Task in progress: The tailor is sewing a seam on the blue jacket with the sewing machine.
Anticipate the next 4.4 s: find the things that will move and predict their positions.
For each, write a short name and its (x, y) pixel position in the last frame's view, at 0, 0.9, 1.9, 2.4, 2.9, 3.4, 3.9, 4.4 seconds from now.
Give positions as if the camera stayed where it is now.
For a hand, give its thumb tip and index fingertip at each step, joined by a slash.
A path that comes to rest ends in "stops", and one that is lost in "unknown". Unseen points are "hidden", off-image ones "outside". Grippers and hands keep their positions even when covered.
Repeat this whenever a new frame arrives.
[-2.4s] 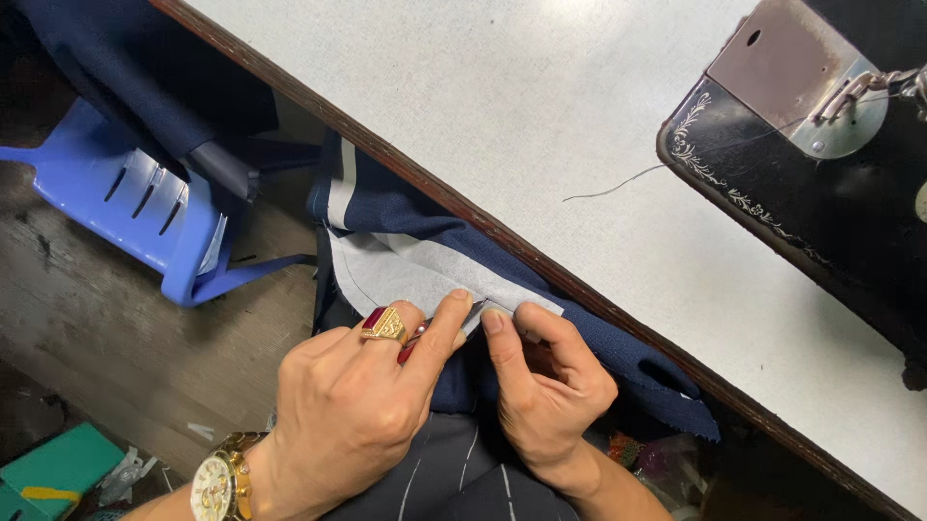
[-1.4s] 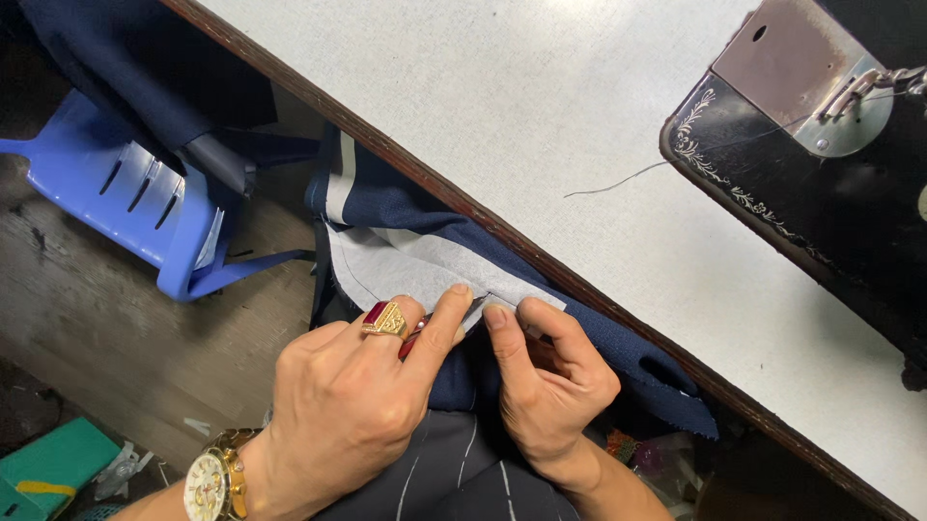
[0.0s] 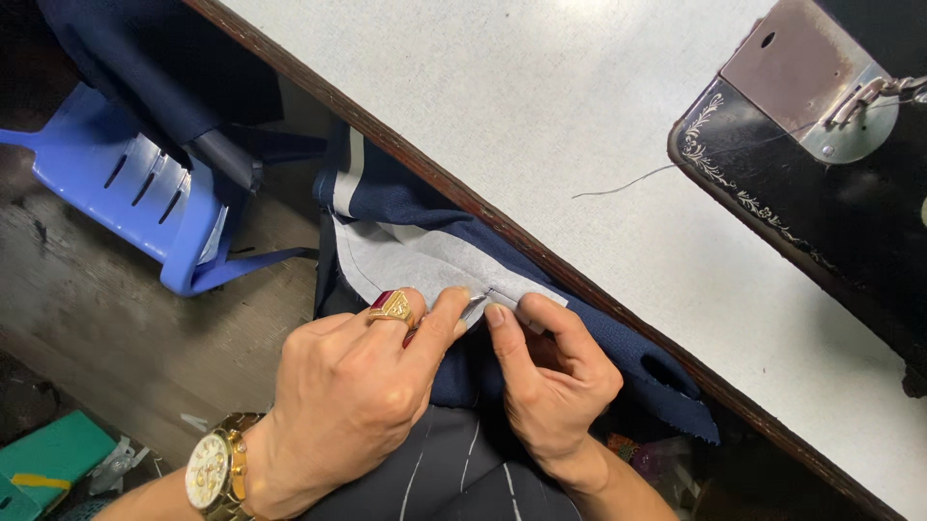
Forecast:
red-handled thread snips: (427, 326) (419, 330) (412, 325) (404, 333) (406, 330) (389, 341) (386, 339) (379, 345)
left hand: (452, 324)/(463, 296) (434, 331)/(456, 291) (443, 330)/(446, 289) (440, 336)/(442, 299) (420, 335)/(437, 299) (425, 345)/(427, 310) (421, 338)/(426, 309) (420, 344)/(418, 311)
right hand: (497, 323)/(521, 308) (488, 323)/(518, 298) (487, 316)/(515, 298) (483, 317)/(515, 286) (480, 317)/(514, 290) (467, 329)/(504, 283) (471, 321)/(505, 281) (460, 331)/(497, 286)

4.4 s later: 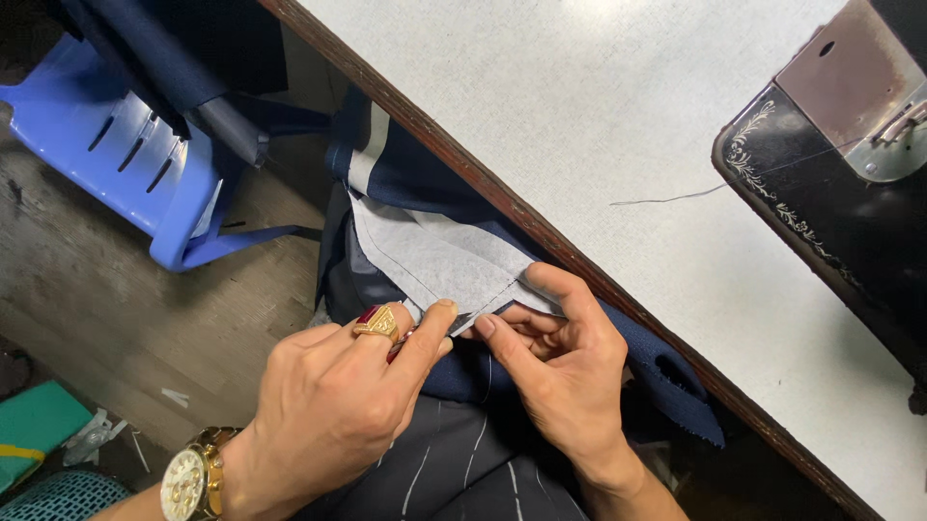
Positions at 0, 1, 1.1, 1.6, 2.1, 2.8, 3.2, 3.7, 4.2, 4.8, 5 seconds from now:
red-handled thread snips: (406, 344) (395, 352) (396, 350) (401, 348) (402, 344) (398, 345) (395, 343) (394, 345) (401, 342) (398, 336) (450, 315)
left hand: (449, 345)/(447, 310) (440, 354)/(439, 317) (440, 352)/(443, 317) (440, 355)/(443, 316) (436, 351)/(444, 312) (434, 347)/(442, 309) (427, 346)/(436, 314) (439, 350)/(444, 308) (414, 349)/(434, 309) (441, 340)/(440, 304) (465, 325)/(468, 292)
right hand: (482, 330)/(522, 285) (473, 336)/(508, 290) (473, 338)/(511, 290) (471, 341)/(510, 296) (472, 342)/(507, 304) (474, 337)/(512, 299) (475, 333)/(512, 295) (474, 334)/(514, 294) (471, 336)/(512, 301) (480, 336)/(517, 298) (526, 327)/(543, 300)

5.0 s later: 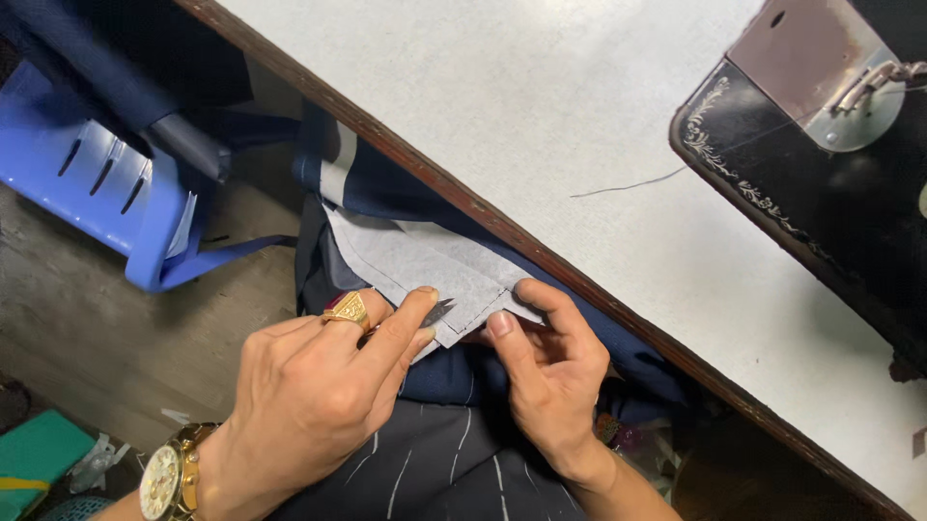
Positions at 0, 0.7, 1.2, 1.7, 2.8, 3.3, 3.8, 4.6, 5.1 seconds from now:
navy blue jacket with dark lining: (424, 278) (466, 295) (357, 206) (613, 165) (627, 55) (696, 77) (655, 74) (648, 26) (651, 12)
red-handled thread snips: (413, 321) (356, 368) (540, 140) outside outside outside (737, 95) (791, 110) (784, 103)
left hand: (429, 330)/(429, 296) (386, 355)/(379, 300) (155, 9)/outside outside outside outside (729, 61)/(776, 51) (771, 142)/(825, 56) (775, 137)/(819, 59)
right hand: (500, 325)/(516, 296) (641, 411)/(651, 407) outside/(858, 400) (774, 324)/(828, 271) (813, 126)/(842, 78) (790, 225)/(768, 152) (826, 134)/(860, 77) (782, 128)/(818, 97) (778, 124)/(810, 102)

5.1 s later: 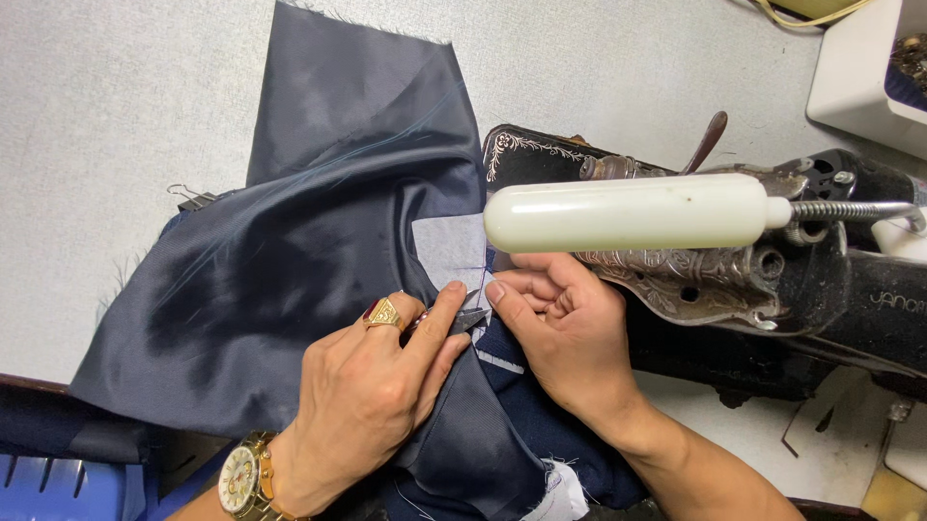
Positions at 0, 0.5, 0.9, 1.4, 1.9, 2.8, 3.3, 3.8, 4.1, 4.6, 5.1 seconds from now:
navy blue jacket with dark lining: (355, 289) (356, 291) (355, 289) (355, 287) (355, 293) (371, 340) stops
red-handled thread snips: (456, 321) (456, 321) (456, 319) (457, 319) (455, 327) (437, 325) outside (480, 291) (497, 288) (465, 290) (454, 261)
left hand: (465, 341)/(460, 291) (464, 342)/(459, 291) (463, 341)/(461, 291) (462, 334)/(461, 287) (470, 346)/(465, 296) (477, 335)/(458, 367) outside (473, 308)/(461, 321) (473, 310)/(448, 316) (455, 311)/(492, 278) (437, 254)/(433, 254)
right hand: (493, 300)/(509, 274) (494, 298)/(509, 272) (493, 298)/(507, 270) (493, 298)/(510, 266) (492, 299)/(506, 267) (499, 302)/(513, 291) (492, 302)/(508, 279) (497, 304)/(515, 281) (497, 313)/(516, 291) (497, 309)/(525, 299) (495, 312)/(529, 301)

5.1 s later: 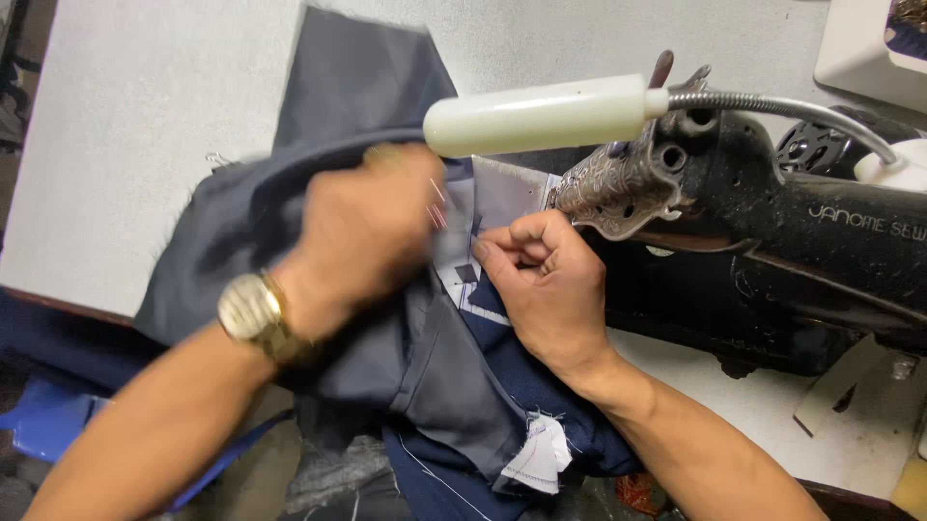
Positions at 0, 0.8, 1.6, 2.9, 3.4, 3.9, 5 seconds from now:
navy blue jacket with dark lining: (362, 279) (349, 289) (350, 281) (336, 286) stops
red-handled thread snips: (437, 211) (467, 227) (472, 249) (465, 238) (440, 304) (458, 285) (387, 268)
left hand: (423, 205)/(417, 203) (445, 248)/(449, 240) (441, 244)/(435, 244) (430, 244)/(410, 244) (417, 316)/(431, 303) (441, 303)/(419, 304) (406, 281)/(417, 253)
right hand: (479, 264)/(510, 253) (474, 260)/(497, 256) (469, 271)/(492, 262) (472, 263)/(495, 248) (475, 297)/(479, 257) (471, 296)/(483, 263) (481, 281)/(480, 263)

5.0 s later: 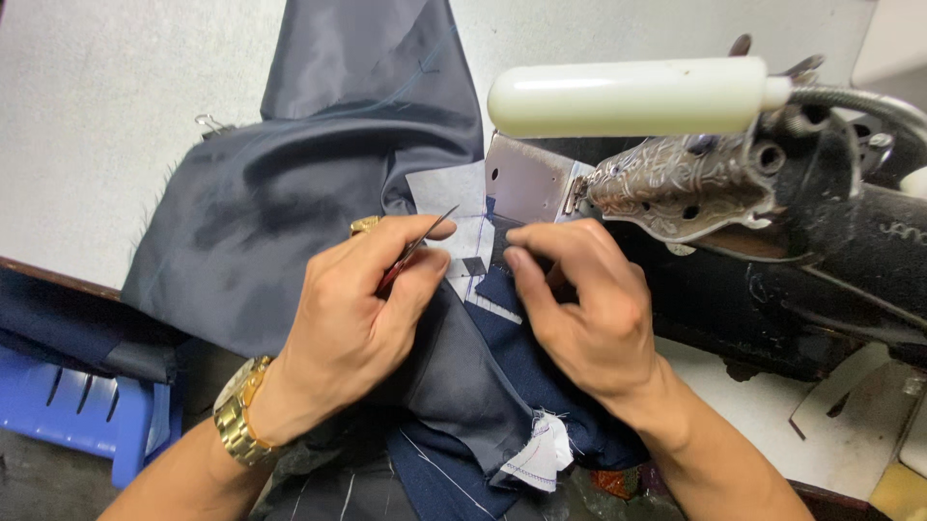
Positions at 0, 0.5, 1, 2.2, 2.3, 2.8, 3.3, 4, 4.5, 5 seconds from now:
navy blue jacket with dark lining: (359, 268) (356, 279) (365, 279) (493, 225) (494, 222) (493, 223) (486, 223) stops
red-handled thread snips: (413, 250) (857, 449) (888, 411) stops
left hand: (438, 267)/(449, 237) (494, 326)/(500, 287) (465, 282)/(471, 264) (568, 235)/(573, 222) (568, 237)/(574, 221) (555, 149)/(564, 180) (558, 226)/(573, 204) (554, 251)/(562, 225) (567, 230)/(564, 225) (553, 224)/(598, 198)
right hand: (511, 270)/(510, 251) (857, 443)/(808, 448) (525, 403)/(511, 374) (590, 308)/(582, 293) (586, 307)/(578, 292) (580, 294)/(607, 268) (564, 302)/(595, 283) (586, 298)/(567, 267) (566, 303)/(584, 285) (578, 296)/(572, 273)

